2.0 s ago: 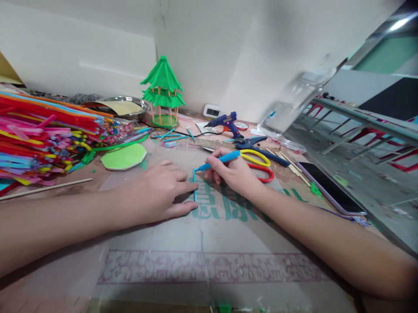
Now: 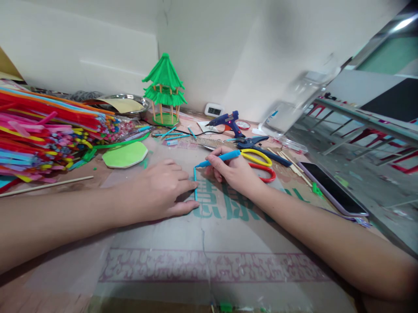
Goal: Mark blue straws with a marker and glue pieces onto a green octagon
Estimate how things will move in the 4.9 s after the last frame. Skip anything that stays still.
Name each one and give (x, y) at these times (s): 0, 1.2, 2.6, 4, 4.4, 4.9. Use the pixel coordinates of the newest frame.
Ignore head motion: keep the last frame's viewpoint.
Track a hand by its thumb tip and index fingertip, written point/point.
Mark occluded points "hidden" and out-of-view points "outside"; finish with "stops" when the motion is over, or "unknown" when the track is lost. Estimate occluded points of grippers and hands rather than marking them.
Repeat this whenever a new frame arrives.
blue marker: (219, 159) (218, 160) (219, 162) (218, 169) (218, 170) (232, 153)
left hand: (198, 203)/(195, 190) (199, 202)/(192, 190) (197, 203)/(190, 191) (194, 201)/(197, 171) stops
right hand: (204, 155)/(211, 161) (204, 155)/(210, 161) (201, 160)/(209, 165) (201, 166)/(209, 172) (200, 168)/(208, 173) (218, 142)/(223, 155)

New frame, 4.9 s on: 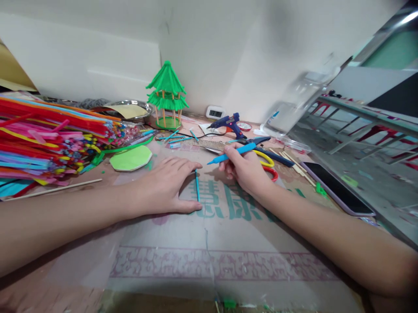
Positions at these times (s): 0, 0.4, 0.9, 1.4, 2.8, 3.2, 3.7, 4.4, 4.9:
blue marker: (233, 154) (235, 151) (232, 152) (232, 152) (300, 114) (288, 118) (241, 146) stops
blue-colored short stick: (198, 187) (189, 155) (174, 135) hidden hidden hidden hidden hidden hidden
left hand: (198, 205)/(200, 171) (185, 168)/(190, 137) (173, 143)/(179, 126) (178, 139)/(176, 133) (203, 133)/(200, 126) (177, 134)/(168, 136) (229, 176)/(211, 164) (235, 172)/(232, 164) (225, 165)/(224, 170)
right hand: (219, 144)/(224, 156) (223, 140)/(227, 156) (220, 142)/(225, 155) (221, 143)/(224, 155) (293, 85)/(280, 113) (278, 93)/(271, 118) (233, 156)/(232, 148) (237, 153)/(233, 147) (237, 153)/(233, 148)

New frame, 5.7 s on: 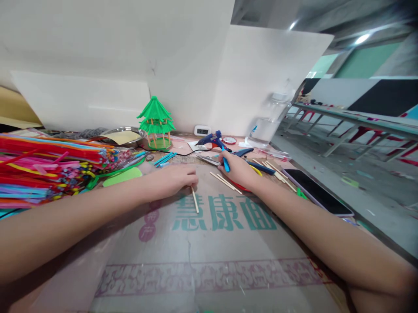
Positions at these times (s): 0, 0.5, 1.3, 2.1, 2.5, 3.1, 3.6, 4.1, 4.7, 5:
blue marker: (225, 162) (220, 161) (206, 185) (208, 175) (207, 174) (208, 175) (208, 176) (208, 177) (207, 176) (207, 180)
short wooden stick: (195, 199) (177, 199) (167, 197) (174, 196) (174, 195) (174, 196) (172, 195) stops
left hand: (190, 185)/(192, 190) (191, 213)/(186, 185) (192, 223)/(191, 188) stops
right hand: (220, 167)/(218, 162) (212, 166)/(212, 164) (191, 187)/(186, 181) (193, 175)/(201, 178) (194, 177)/(201, 178) (194, 177)/(201, 179) (194, 179)/(201, 180) (195, 179)/(201, 182) (193, 178)/(200, 180) (194, 184)/(200, 184)

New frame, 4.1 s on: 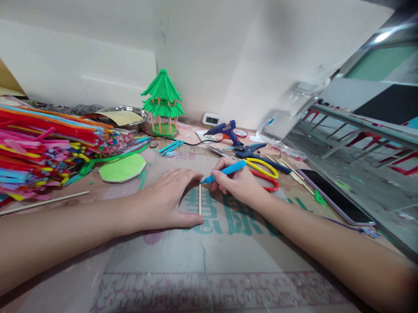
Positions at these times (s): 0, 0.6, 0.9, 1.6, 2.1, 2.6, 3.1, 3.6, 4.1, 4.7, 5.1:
blue marker: (225, 172) (224, 170) (224, 175) (224, 177) (224, 174) (223, 180) (223, 180) (222, 182) stops
left hand: (202, 220)/(202, 181) (202, 220)/(203, 181) (203, 221)/(202, 182) (202, 220)/(202, 181) (202, 217)/(202, 179) (203, 217)/(202, 179) (202, 217)/(201, 180) (198, 192)/(200, 185) (193, 188)/(197, 191) stops
right hand: (208, 173)/(215, 176) (207, 172)/(214, 175) (208, 178)/(214, 179) (207, 180)/(215, 182) (206, 176)/(215, 178) (205, 183)/(213, 184) (204, 184)/(213, 185) (204, 187)/(213, 186) (205, 192)/(214, 194) (203, 190)/(213, 190) (204, 189)/(213, 189)

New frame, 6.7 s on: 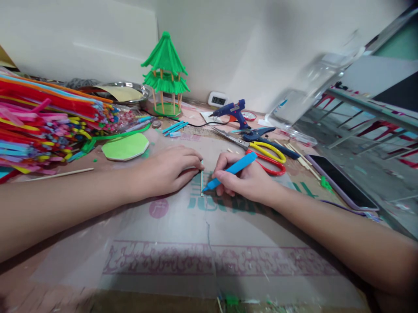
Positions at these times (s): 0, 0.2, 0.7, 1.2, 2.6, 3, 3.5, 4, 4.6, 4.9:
blue marker: (230, 172) (230, 171) (230, 173) (230, 173) (228, 169) (229, 170) (229, 162) (229, 162) (228, 168) (228, 166)
right hand: (208, 178)/(218, 178) (208, 175)/(217, 177) (208, 177)/(218, 180) (209, 177)/(218, 180) (207, 174)/(216, 174) (205, 177)/(216, 176) (207, 166)/(216, 166) (207, 165)/(216, 165) (207, 175)/(216, 174) (206, 172)/(216, 173)

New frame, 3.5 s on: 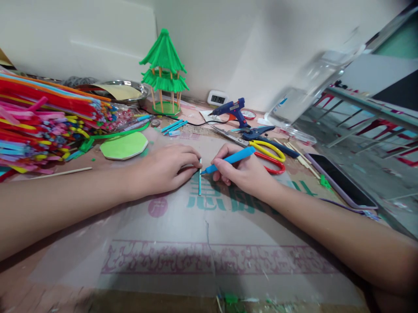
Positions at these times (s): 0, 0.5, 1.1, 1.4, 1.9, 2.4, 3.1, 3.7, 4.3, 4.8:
blue marker: (229, 161) (228, 160) (227, 167) (227, 165) (227, 171) (227, 166) (227, 169) (227, 175) stops
right hand: (206, 164)/(215, 165) (206, 164)/(215, 164) (206, 174)/(215, 173) (205, 171)/(215, 172) (206, 178)/(215, 178) (205, 171)/(214, 171) (206, 176)/(214, 176) (205, 185)/(215, 182) (205, 187)/(214, 182) (207, 183)/(215, 182)

